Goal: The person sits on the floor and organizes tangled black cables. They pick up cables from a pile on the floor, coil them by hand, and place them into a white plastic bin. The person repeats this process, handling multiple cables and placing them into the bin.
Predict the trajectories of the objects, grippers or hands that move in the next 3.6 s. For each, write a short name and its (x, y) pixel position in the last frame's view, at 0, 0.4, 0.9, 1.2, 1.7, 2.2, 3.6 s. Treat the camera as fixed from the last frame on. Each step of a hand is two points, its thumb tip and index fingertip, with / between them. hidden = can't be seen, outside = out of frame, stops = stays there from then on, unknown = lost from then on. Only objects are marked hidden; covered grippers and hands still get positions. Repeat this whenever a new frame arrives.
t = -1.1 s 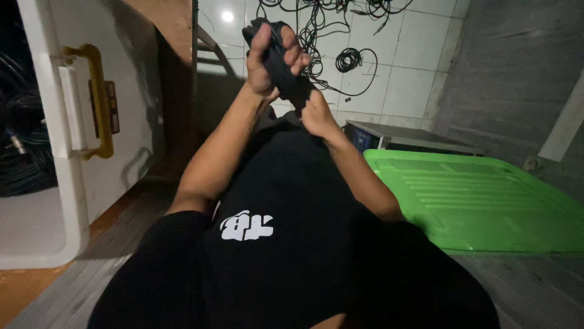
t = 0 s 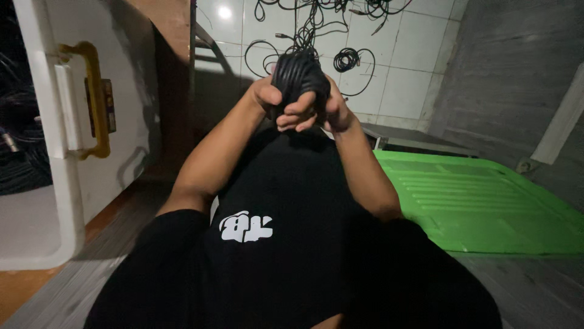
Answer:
thick coiled black cable: (299, 82) (296, 90) (289, 97) (288, 94) (318, 110) (309, 87) (305, 66)
left hand: (273, 100)/(287, 114) (274, 71)/(297, 104) (272, 84)/(304, 104) (268, 72)/(305, 105) (329, 116)/(342, 111) (336, 84)/(337, 86) (300, 63)/(282, 31)
right hand: (339, 107)/(286, 80) (318, 89)/(303, 97) (304, 94)/(297, 93) (303, 95)/(298, 93) (342, 97)/(323, 105) (348, 111)/(326, 71) (319, 64)/(324, 49)

